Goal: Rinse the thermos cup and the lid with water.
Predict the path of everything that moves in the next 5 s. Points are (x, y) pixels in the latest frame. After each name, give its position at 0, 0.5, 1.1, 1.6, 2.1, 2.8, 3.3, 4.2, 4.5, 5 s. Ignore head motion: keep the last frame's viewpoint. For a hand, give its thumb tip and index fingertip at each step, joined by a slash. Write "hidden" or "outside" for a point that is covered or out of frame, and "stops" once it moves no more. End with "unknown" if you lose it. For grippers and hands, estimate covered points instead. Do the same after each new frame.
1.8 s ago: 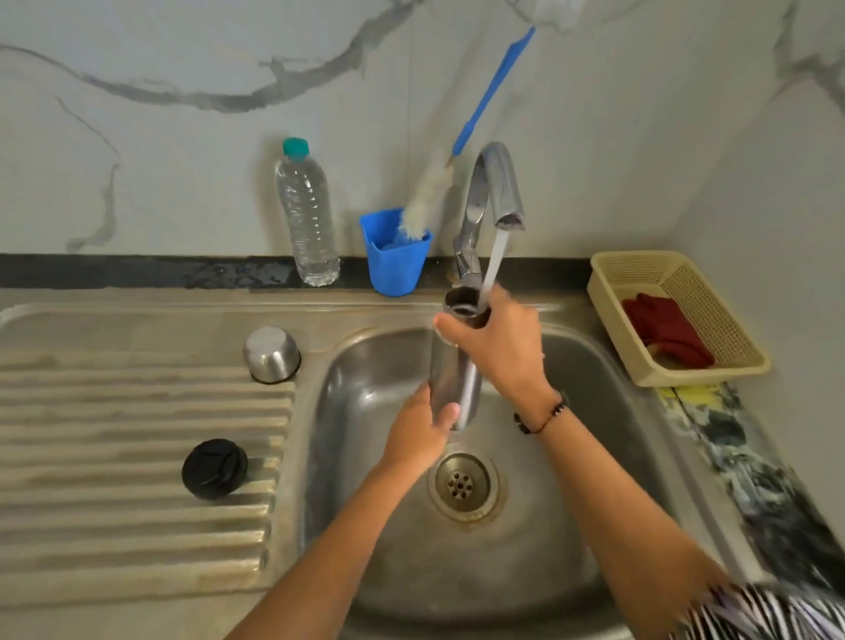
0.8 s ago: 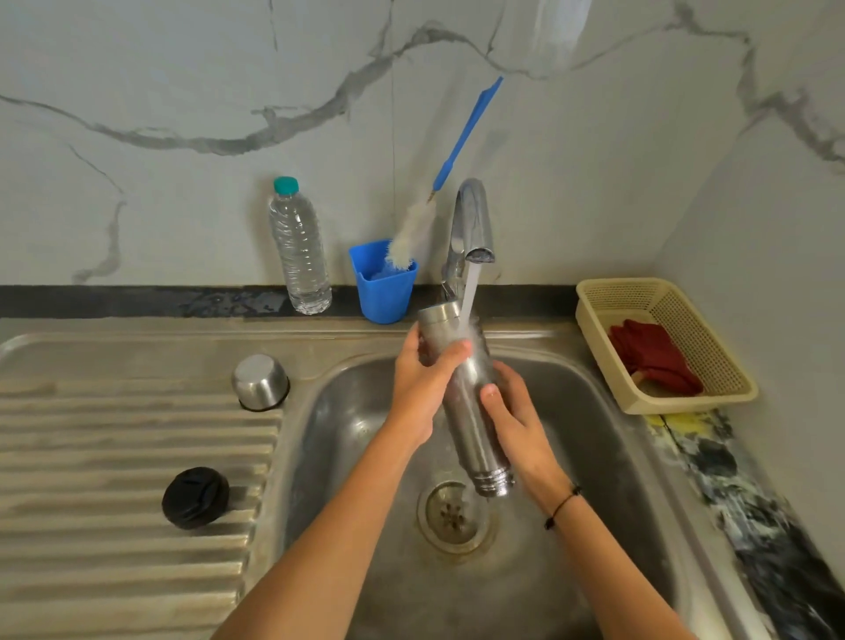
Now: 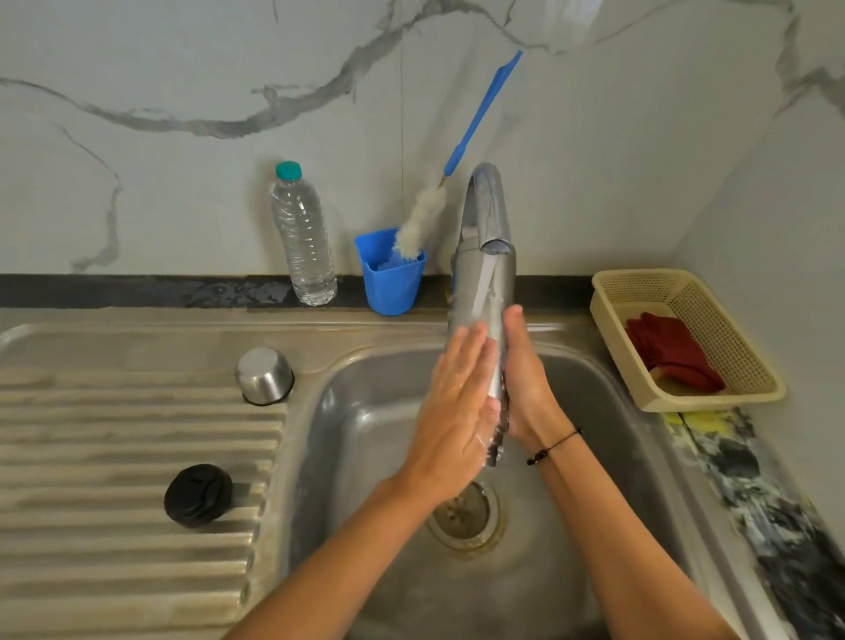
stainless steel thermos flask: (488, 346) (513, 365) (485, 381) (495, 337) (498, 352) (499, 339) (488, 372) (498, 345) (475, 387) (497, 344)
left hand: (497, 392)/(492, 336) (529, 305)/(501, 260) (495, 270)/(467, 254) (504, 343)/(481, 295) (508, 328)/(468, 279) (522, 329)/(479, 270) (500, 293)/(487, 252) (513, 397)/(500, 332) (505, 292)/(496, 257) (515, 330)/(476, 279)
right hand: (510, 304)/(462, 319) (532, 318)/(485, 332) (514, 334)/(470, 351) (508, 304)/(463, 315) (515, 332)/(475, 344) (511, 304)/(499, 285) (502, 333)/(510, 297) (515, 320)/(490, 309) (499, 343)/(472, 344) (512, 318)/(468, 329)

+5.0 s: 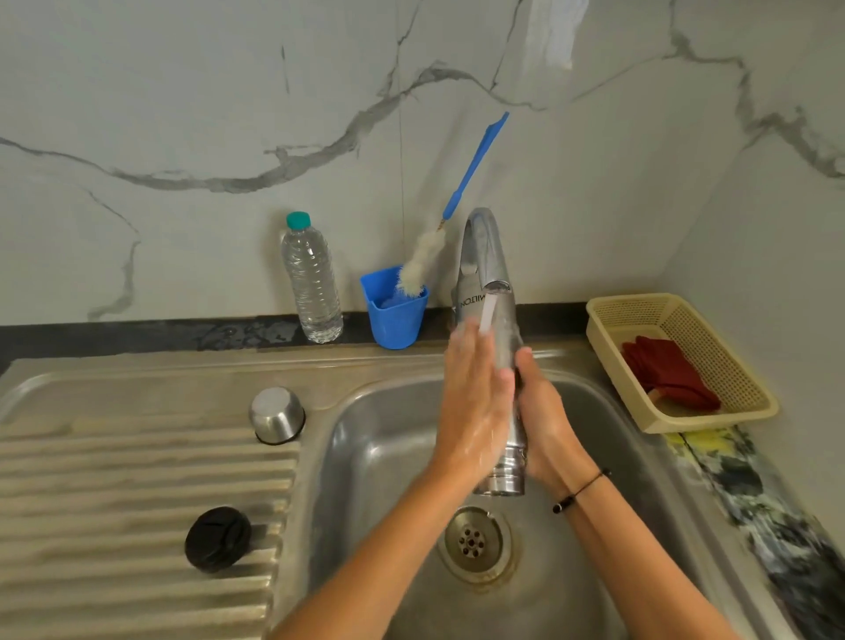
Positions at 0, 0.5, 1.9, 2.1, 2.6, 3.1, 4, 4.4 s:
stainless steel thermos flask: (502, 375) (480, 420) (513, 367) (511, 369) (485, 399) (490, 370) (510, 370) (500, 385)
left hand: (519, 363)/(479, 314) (503, 299)/(463, 280) (517, 379)/(496, 327) (510, 369)/(481, 317) (468, 291)/(455, 266) (499, 379)/(472, 335) (517, 349)/(479, 305) (510, 293)/(460, 262)
right hand: (514, 349)/(473, 361) (508, 377)/(466, 395) (527, 328)/(486, 345) (524, 335)/(485, 347) (498, 349)/(504, 322) (506, 334)/(498, 312) (520, 319)/(505, 297) (514, 344)/(509, 325)

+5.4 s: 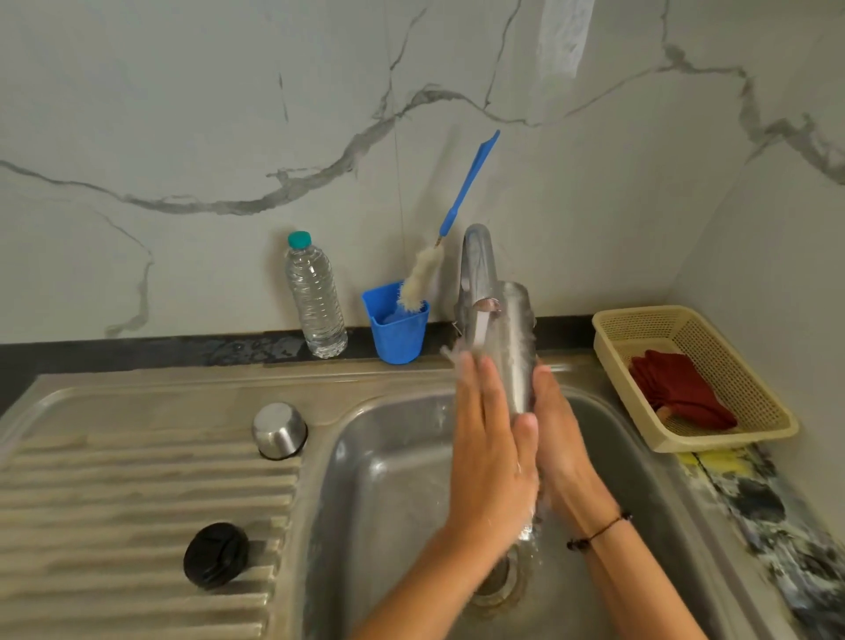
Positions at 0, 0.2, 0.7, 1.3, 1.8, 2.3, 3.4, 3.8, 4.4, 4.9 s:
stainless steel thermos flask: (512, 396) (503, 421) (498, 412) (483, 434) (491, 410) (497, 410) (499, 461) (501, 465) (503, 465) (499, 455)
left hand: (527, 399)/(472, 348) (492, 368)/(449, 333) (497, 350)/(458, 307) (478, 313)/(479, 316) (507, 409)/(456, 357) (491, 345)/(454, 305) (433, 322)/(461, 345) (444, 330)/(462, 349) (452, 322)/(481, 339) (470, 308)/(478, 331)
right hand: (529, 367)/(493, 381) (516, 379)/(475, 393) (497, 369)/(469, 377) (500, 391)/(472, 403) (503, 373)/(466, 383) (504, 373)/(477, 371) (486, 443)/(523, 385) (487, 448)/(522, 386) (508, 444)/(515, 392) (516, 400)/(497, 415)

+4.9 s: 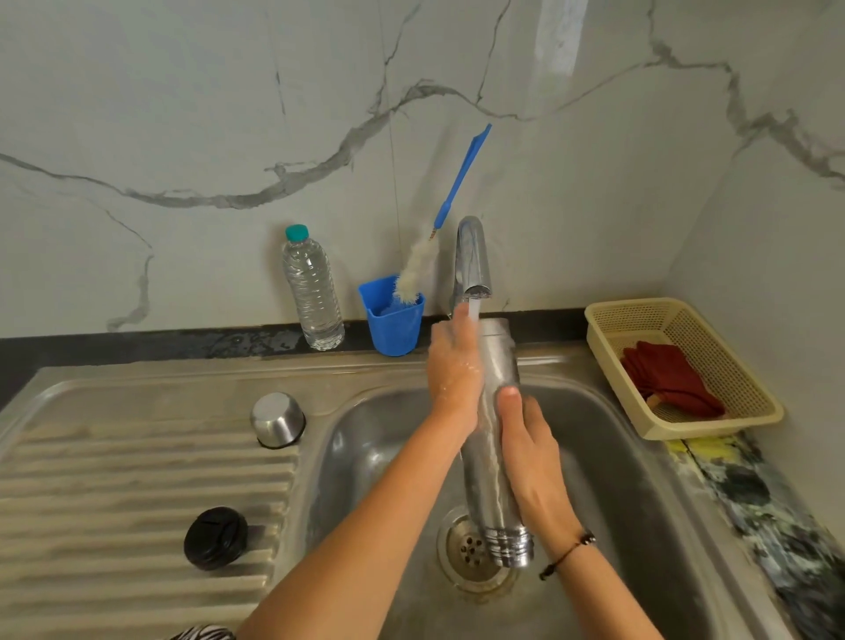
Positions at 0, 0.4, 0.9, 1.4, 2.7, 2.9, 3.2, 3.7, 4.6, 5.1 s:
stainless steel thermos flask: (491, 439) (489, 444) (498, 441) (488, 439) (490, 442) (485, 444) (486, 447) (500, 442) (488, 442) (491, 462)
left hand: (463, 297)/(471, 321) (460, 292)/(479, 330) (460, 317)/(484, 345) (450, 322)/(471, 335) (470, 328)/(478, 342) (479, 318)/(495, 326) (475, 326)/(494, 328) (480, 331)/(490, 347) (500, 330)/(503, 325) (480, 354)/(476, 348)
right hand: (508, 385)/(490, 401) (510, 385)/(487, 409) (514, 375)/(478, 405) (512, 365)/(486, 414) (483, 376)/(486, 381) (489, 363)/(467, 382) (495, 364)/(453, 378) (464, 417)/(471, 379) (467, 385)/(481, 382) (465, 398)/(492, 384)

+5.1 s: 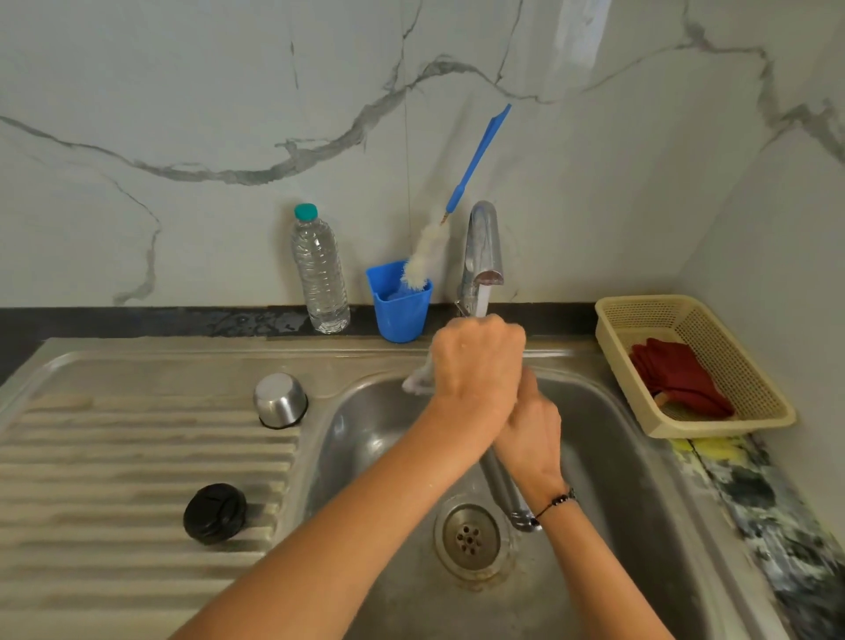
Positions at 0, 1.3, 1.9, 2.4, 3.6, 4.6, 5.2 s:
stainless steel thermos flask: (494, 451) (487, 410) (546, 284) (531, 288) (523, 292) (540, 307) (509, 297)
left hand: (487, 343)/(484, 336) (480, 330)/(472, 301) (518, 382)/(474, 316) (514, 391)/(498, 357) (479, 383)/(452, 320) (483, 386)/(467, 320) (489, 405)/(472, 370)
right hand: (470, 387)/(498, 374) (503, 333)/(490, 348) (580, 237)/(553, 265) (570, 229)/(529, 255) (509, 270)/(530, 286) (537, 285)/(545, 303) (490, 286)/(512, 293)

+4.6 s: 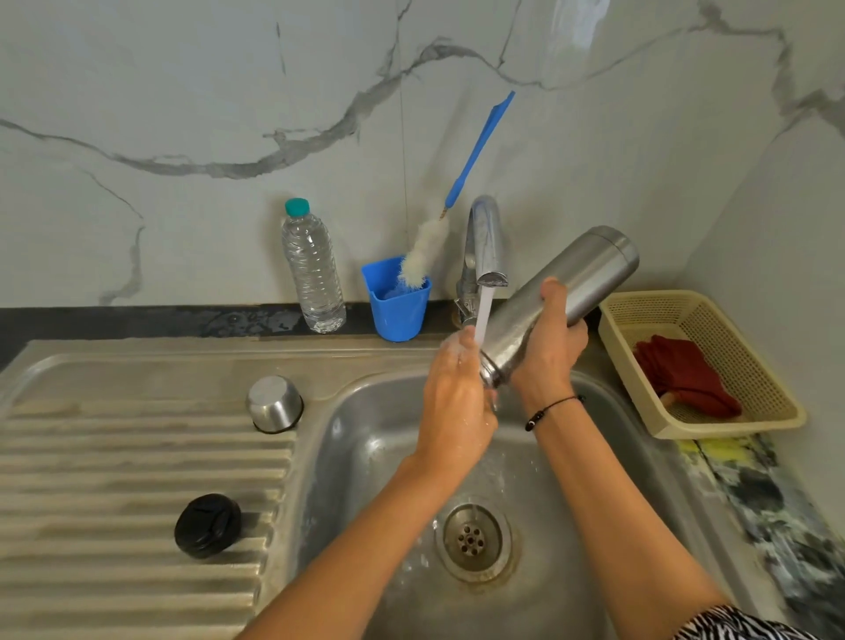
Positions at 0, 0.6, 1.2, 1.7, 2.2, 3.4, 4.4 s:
stainless steel thermos flask: (544, 306) (511, 296) (504, 299) (502, 325) (483, 405) (472, 399) outside
left hand: (485, 388)/(468, 321) (490, 408)/(473, 371) (502, 425)/(497, 399) (483, 432)/(462, 399) (469, 392)/(443, 369) (454, 449)/(430, 351) outside
right hand: (540, 284)/(548, 301) (492, 285)/(515, 292) (475, 307)/(502, 289) (473, 327)/(507, 316) (451, 427)/(489, 370) (464, 461)/(478, 376) outside/(65, 556)

